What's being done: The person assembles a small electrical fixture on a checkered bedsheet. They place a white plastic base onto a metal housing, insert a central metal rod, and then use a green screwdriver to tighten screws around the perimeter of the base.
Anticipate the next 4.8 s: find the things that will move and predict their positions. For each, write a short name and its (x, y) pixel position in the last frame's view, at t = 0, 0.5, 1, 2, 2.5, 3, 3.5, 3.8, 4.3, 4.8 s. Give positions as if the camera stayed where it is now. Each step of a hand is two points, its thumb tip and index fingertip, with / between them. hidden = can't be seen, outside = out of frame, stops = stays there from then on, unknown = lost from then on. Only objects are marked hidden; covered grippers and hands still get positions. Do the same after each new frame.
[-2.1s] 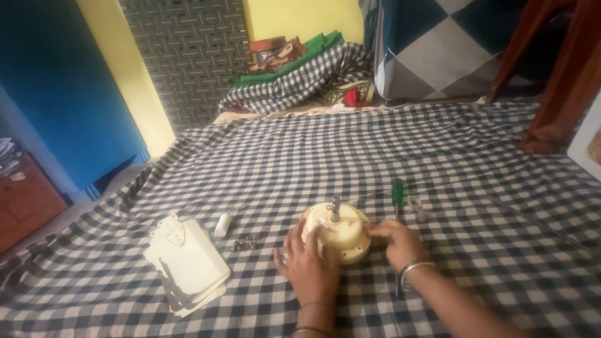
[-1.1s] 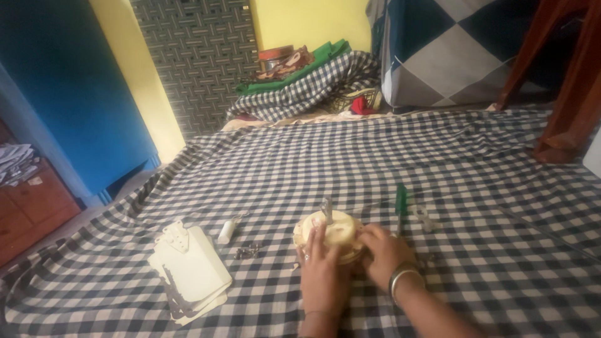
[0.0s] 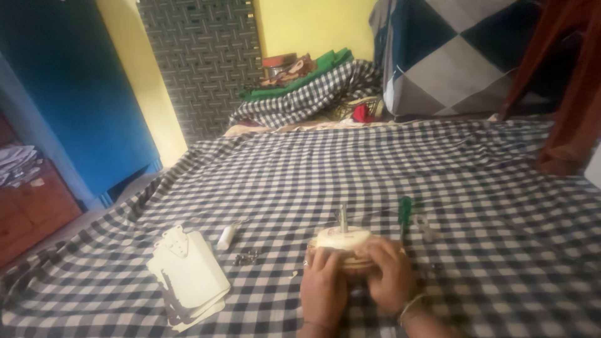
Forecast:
small metal screw: hidden (429, 268) (418, 259) (362, 280) (360, 277) (362, 280) (361, 280) hidden hidden hidden
left hand: (342, 270)/(347, 255) (321, 265)/(314, 244) (345, 275)/(329, 245) (356, 284)/(330, 237) (358, 282)/(330, 237) (358, 283)/(331, 240) (358, 280)/(330, 241) (341, 278)/(327, 239) (341, 283)/(330, 242) (357, 289)/(351, 270)
right hand: (374, 266)/(362, 251) (430, 268)/(426, 260) (409, 257)/(411, 253) (363, 274)/(367, 274) (362, 276)/(367, 270) (370, 281)/(367, 279) (367, 282)/(365, 276) (369, 280)/(366, 275) (368, 286)/(367, 280) (396, 251)/(403, 248)

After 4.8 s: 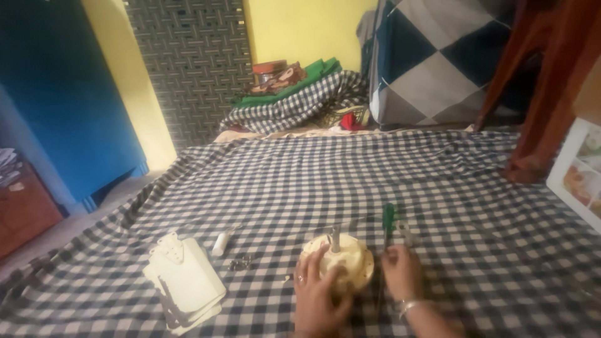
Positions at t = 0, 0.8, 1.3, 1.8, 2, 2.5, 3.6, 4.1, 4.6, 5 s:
cream round fan motor housing with metal shaft: (340, 260) (335, 261) (335, 261) (335, 260) (334, 260) (334, 261) (352, 271) stops
long green-handled screwdriver: (386, 247) (395, 184) (370, 175) (367, 179) (366, 180) (362, 182) (357, 188) (355, 190) (356, 189) (356, 185)
left hand: (349, 291)/(343, 272) (347, 291)/(344, 286) (345, 293)/(343, 287) (346, 290)/(344, 285) (345, 292)/(344, 285) (344, 292)/(344, 286) (377, 162)/(356, 143) (363, 166)/(345, 154) (353, 167)/(349, 156) (346, 170)/(347, 168)
right hand: (383, 253)/(389, 250) (379, 210)/(378, 211) (356, 213)/(356, 215) (351, 221)/(354, 219) (350, 221)/(354, 219) (347, 229)/(352, 224) (349, 227)/(348, 220) (368, 177)/(355, 154) (356, 140)/(350, 131) (344, 142)/(360, 126)

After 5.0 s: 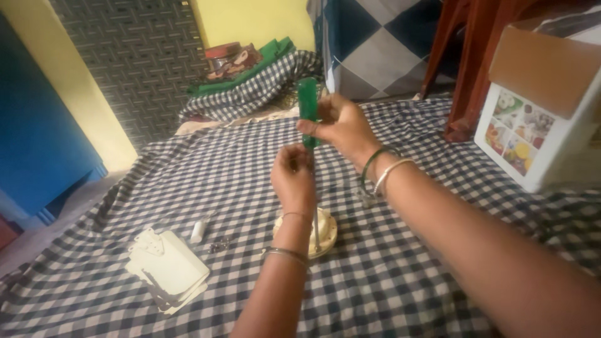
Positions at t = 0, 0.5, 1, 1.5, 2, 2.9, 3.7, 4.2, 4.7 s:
left hand: (304, 151)/(305, 149) (319, 146)/(309, 142) (323, 145)/(304, 131) (321, 144)/(298, 140) (314, 143)/(293, 133) (310, 146)/(303, 136) (310, 160)/(306, 155) (311, 160)/(307, 159) (314, 159)/(310, 160)
right hand: (297, 127)/(310, 112) (302, 126)/(311, 112) (296, 128)/(313, 112) (295, 124)/(302, 83) (290, 122)/(303, 87) (302, 109)/(300, 75) (291, 115)/(292, 118) (297, 102)/(297, 74) (274, 120)/(288, 93)

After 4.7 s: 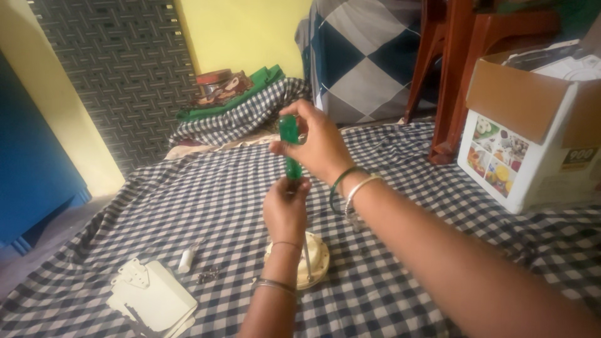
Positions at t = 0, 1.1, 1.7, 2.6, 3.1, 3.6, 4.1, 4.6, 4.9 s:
long green-handled screwdriver: (298, 190) (302, 189) (301, 192) (303, 191) (303, 190) (303, 191) (303, 196) (304, 197) (317, 197)
left hand: (307, 182)/(303, 183) (304, 188)/(310, 185) (311, 189)/(303, 185) (311, 184)/(305, 182) (312, 184)/(305, 182) (312, 185)/(305, 183) (307, 191)/(310, 191) (320, 261)/(320, 235) (310, 297)/(318, 250)
right hand: (268, 145)/(282, 119) (279, 148)/(292, 130) (298, 142)/(282, 133) (295, 143)/(294, 128) (296, 142)/(294, 127) (296, 143)/(295, 126) (295, 153)/(278, 138) (296, 157)/(286, 142) (318, 162)/(309, 149)

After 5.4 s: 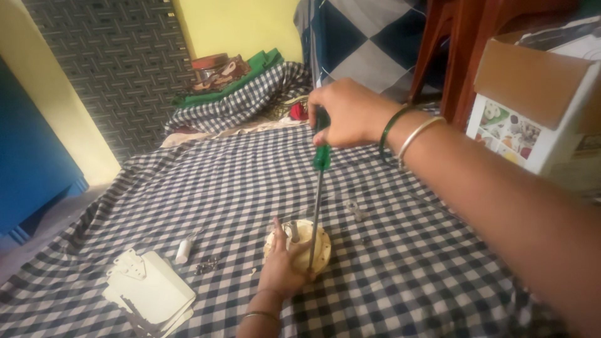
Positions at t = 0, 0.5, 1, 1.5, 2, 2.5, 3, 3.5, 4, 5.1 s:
long green-handled screwdriver: (319, 185) (304, 187) (290, 198) (292, 194) (297, 195) (303, 193) (307, 195) (299, 188) (340, 195) (301, 194)
right hand: (316, 146)/(318, 126) (289, 141)/(297, 110) (292, 144)/(285, 119) (290, 141)/(288, 117) (291, 141)/(289, 116) (295, 142)/(294, 118) (294, 154)/(298, 132) (293, 159)/(303, 149) (318, 167)/(320, 149) (314, 192)/(316, 173)

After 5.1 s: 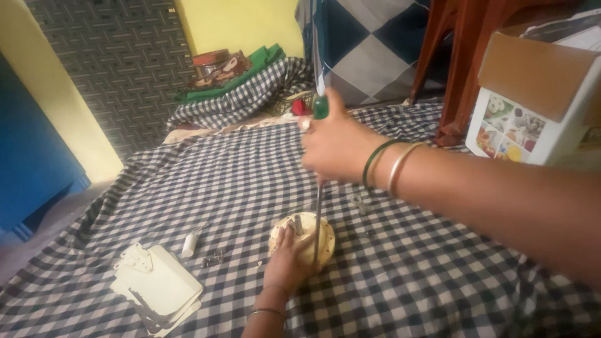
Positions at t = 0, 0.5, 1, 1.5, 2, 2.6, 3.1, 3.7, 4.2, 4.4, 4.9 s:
long green-handled screwdriver: (320, 184) (328, 188) (336, 214) (378, 180) (367, 233) (337, 254) stops
small metal screw: hidden hidden hidden hidden hidden hidden (367, 229) (315, 243) (318, 248) stops
left hand: (321, 270)/(316, 235) (322, 266)/(316, 233) (304, 270)/(310, 236) (287, 251)/(299, 233) (312, 263)/(331, 238) (294, 266)/(302, 243) (307, 260)/(301, 244) (312, 265)/(296, 238) (310, 266)/(296, 238) (308, 263)/(300, 243) (309, 263)/(297, 250)
right hand: (321, 187)/(323, 167) (332, 190)/(341, 170) (346, 175)/(353, 156) (375, 155)/(387, 146) (361, 222)/(372, 233) (370, 230)/(365, 231) (370, 235)/(364, 233) (315, 244)/(315, 240) (317, 248)/(320, 244) (319, 246)/(319, 244) (319, 249)/(317, 250)

